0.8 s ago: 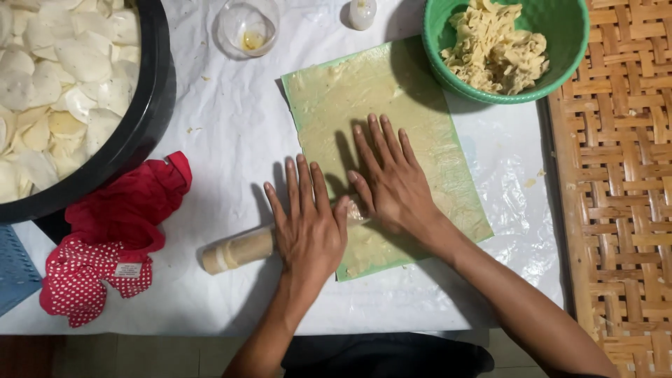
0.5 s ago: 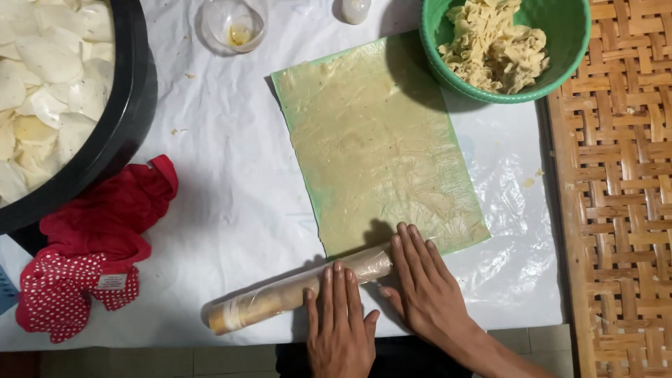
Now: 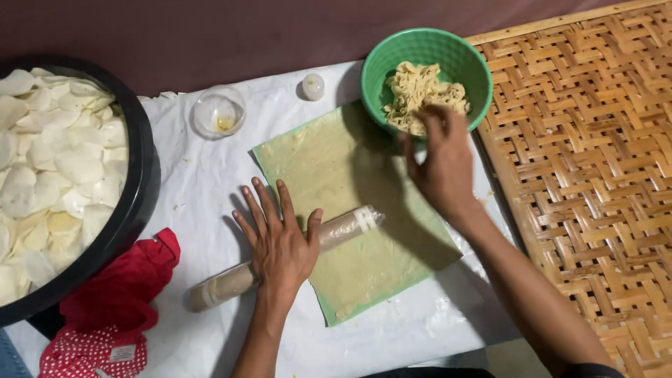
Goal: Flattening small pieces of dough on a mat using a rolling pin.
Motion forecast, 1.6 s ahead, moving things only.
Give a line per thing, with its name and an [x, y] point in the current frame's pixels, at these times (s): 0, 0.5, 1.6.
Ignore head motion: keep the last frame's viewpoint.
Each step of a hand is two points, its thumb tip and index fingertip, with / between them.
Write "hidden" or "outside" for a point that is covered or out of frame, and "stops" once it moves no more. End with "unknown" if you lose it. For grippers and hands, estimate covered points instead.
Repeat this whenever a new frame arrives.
plastic-wrapped wooden rolling pin: [286, 257] [281, 255] [276, 243]
left hand: [321, 211]/[279, 183] [321, 207]/[278, 180] [305, 186]/[262, 165]
right hand: [403, 136]/[415, 113] [455, 119]/[452, 118] [365, 235]/[365, 229]

